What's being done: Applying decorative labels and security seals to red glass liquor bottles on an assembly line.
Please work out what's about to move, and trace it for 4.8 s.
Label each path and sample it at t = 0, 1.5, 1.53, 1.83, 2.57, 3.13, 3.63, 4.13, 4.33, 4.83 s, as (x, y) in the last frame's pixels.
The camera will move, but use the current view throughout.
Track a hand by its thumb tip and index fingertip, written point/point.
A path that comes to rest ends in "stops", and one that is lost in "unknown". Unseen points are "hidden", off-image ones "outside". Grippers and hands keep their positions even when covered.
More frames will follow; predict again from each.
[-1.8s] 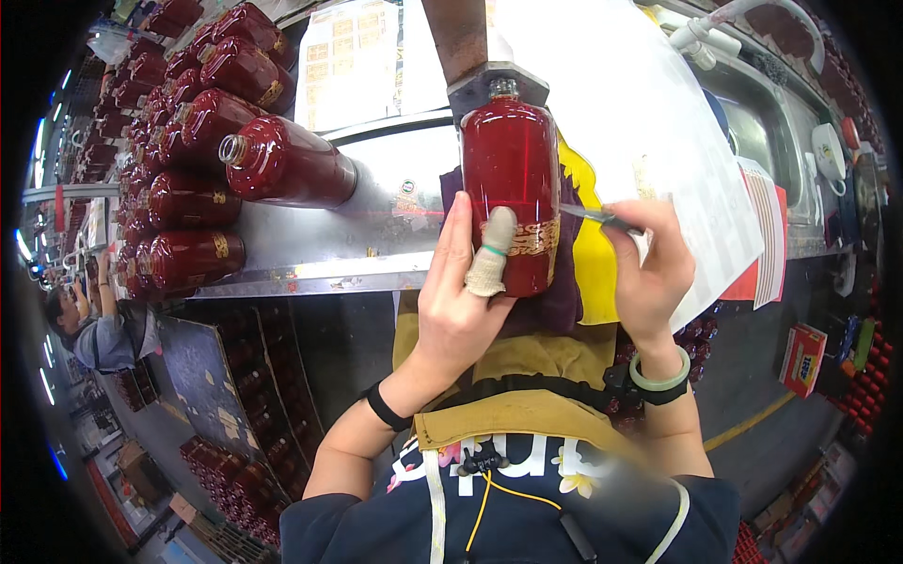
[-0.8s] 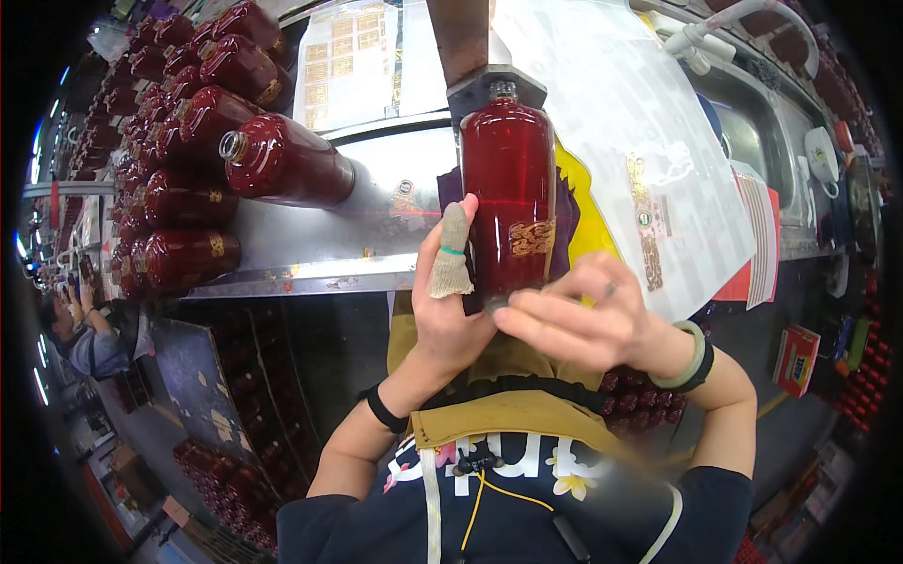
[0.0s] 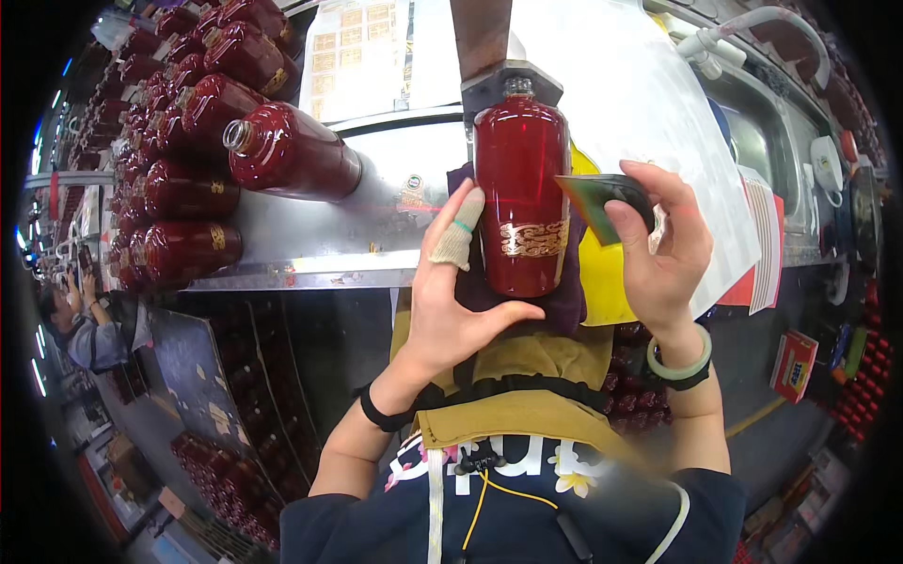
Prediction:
dark green scraper card: (604, 202) (526, 247) (540, 246) (634, 220) (616, 212) (620, 213) (621, 208) (622, 203) (614, 208) (531, 243)
left hand: (522, 287)/(473, 189) (461, 252)/(475, 204) (464, 266)/(463, 195) (550, 301)/(534, 226) (505, 235)/(476, 173) (490, 219)/(474, 169) (558, 290)/(555, 217) (516, 274)/(498, 218) (512, 276)/(495, 227) (523, 267)/(474, 199)
right hand: (604, 203)/(621, 171) (535, 238)/(552, 218) (543, 236)/(560, 215) (645, 209)/(661, 190) (617, 215)/(634, 191) (619, 218)/(629, 206) unknown

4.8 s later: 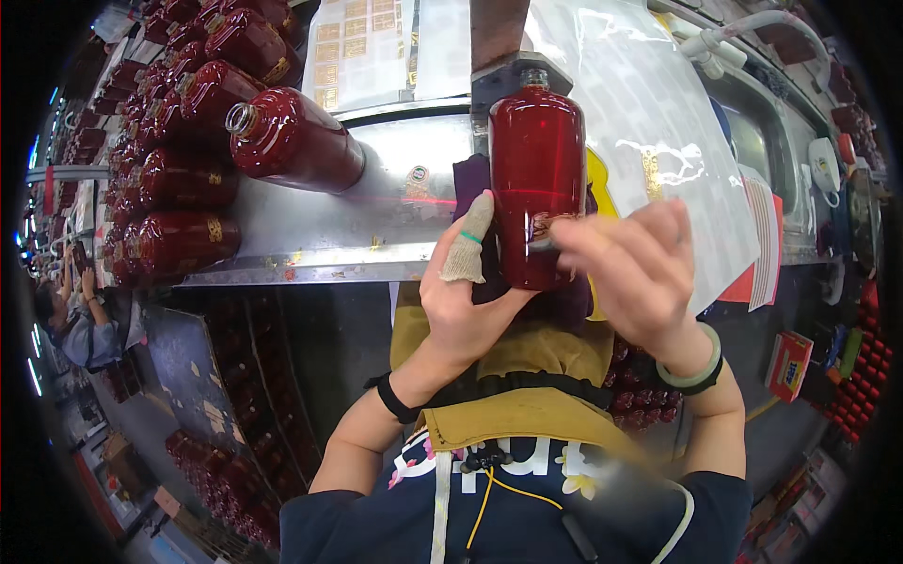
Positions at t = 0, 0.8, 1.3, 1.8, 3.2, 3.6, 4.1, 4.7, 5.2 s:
dark green scraper card: (547, 243) (545, 177) (502, 275) (558, 99) (575, 62) (564, 84) (524, 223) (581, 178) (524, 315)
left hand: (534, 268)/(488, 197) (522, 273)/(480, 209) (528, 268)/(473, 195) (511, 270)/(463, 185) (494, 307)/(485, 137) (584, 234)/(554, 127) (524, 291)/(476, 160) (524, 269)/(468, 181) (516, 277)/(480, 193)
right hand: (576, 259)/(566, 226) (578, 222)/(567, 200) (533, 273)/(520, 252) (576, 117)/(575, 105) (576, 52)/(574, 34) (569, 77)/(569, 61) (561, 254)/(545, 247) (597, 186)/(592, 164) (550, 317)/(544, 312)

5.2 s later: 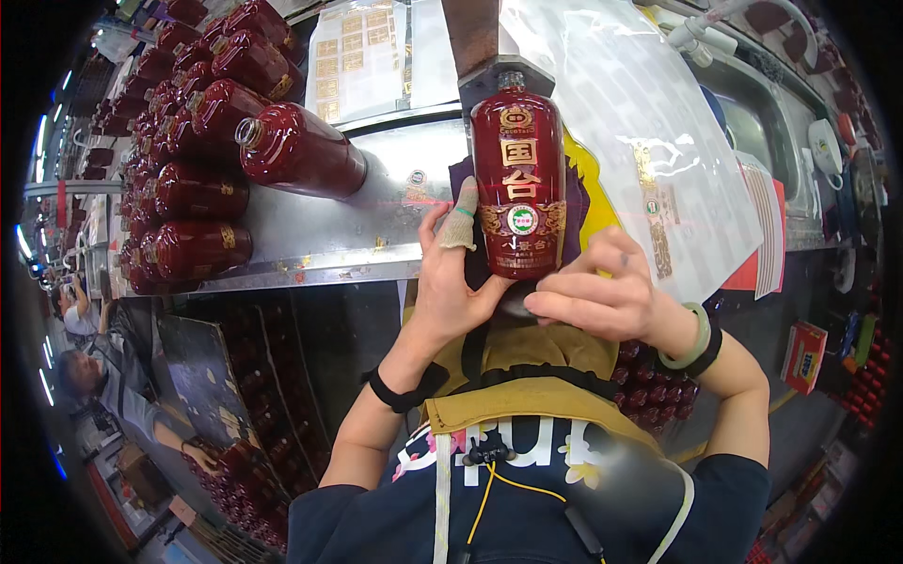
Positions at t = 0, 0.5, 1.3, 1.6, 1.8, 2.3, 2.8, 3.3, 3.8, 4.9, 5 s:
dark green scraper card: (519, 303) (617, 198) (595, 224) (606, 225) (621, 220) (610, 203) (505, 324) (550, 121) (488, 304) (606, 186) (635, 169)
left hand: (515, 270)/(474, 190) (497, 232)/(478, 167) (508, 214)/(491, 167) (534, 210)/(493, 145) (547, 234)/(486, 152) (526, 247)/(492, 176) (519, 264)/(490, 184) (529, 256)/(471, 177) (504, 264)/(474, 189) (507, 266)/(497, 193) (518, 269)/(534, 206)
right hand: (546, 305)/(537, 299) (632, 192)/(632, 167) (542, 250)/(572, 207) (565, 232)/(572, 202) (587, 203)/(581, 188) (602, 204)/(614, 156) (555, 328)/(526, 317) (576, 158)/(566, 137) (535, 298)/(514, 291) (598, 194)/(618, 171) (625, 174)/(646, 153)

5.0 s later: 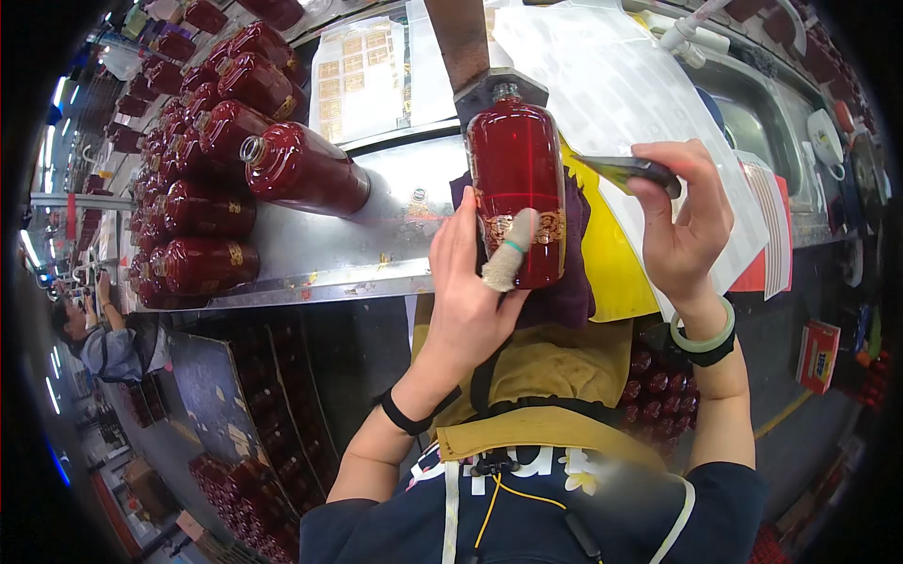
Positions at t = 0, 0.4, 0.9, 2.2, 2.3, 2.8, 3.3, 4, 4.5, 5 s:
dark green scraper card: (628, 172) (510, 301) (644, 196) (573, 295) (571, 296) (624, 226) (590, 165) stops
square gold decal label: hidden hidden hidden hidden hidden (512, 182) (528, 177) stops
left hand: (521, 282)/(532, 217) (520, 275)/(474, 193) (543, 294)/(517, 205) (389, 148)/(386, 139) (380, 135)/(386, 130) (496, 218)/(502, 159) (517, 173)/(478, 123) (515, 166)/(477, 125) (507, 162)/(480, 127) (508, 164)/(481, 127)
right hand: (619, 178)/(638, 155) (534, 302)/(523, 284) (654, 199)/(664, 174) (544, 277)/(545, 251) (544, 279)/(552, 252) (576, 223)/(593, 186) (534, 163)/(546, 117) (531, 165)/(547, 118) stops

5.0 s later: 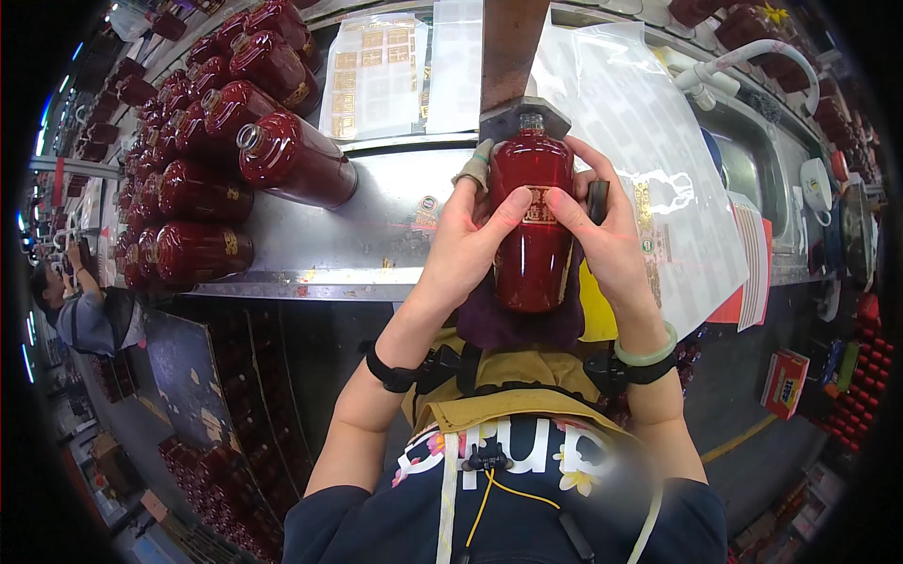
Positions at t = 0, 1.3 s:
dark green scraper card: (597, 202) (565, 276)
left hand: (527, 192)/(499, 146) (535, 210)/(492, 151)
right hand: (545, 198)/(564, 145) (568, 257)/(568, 237)

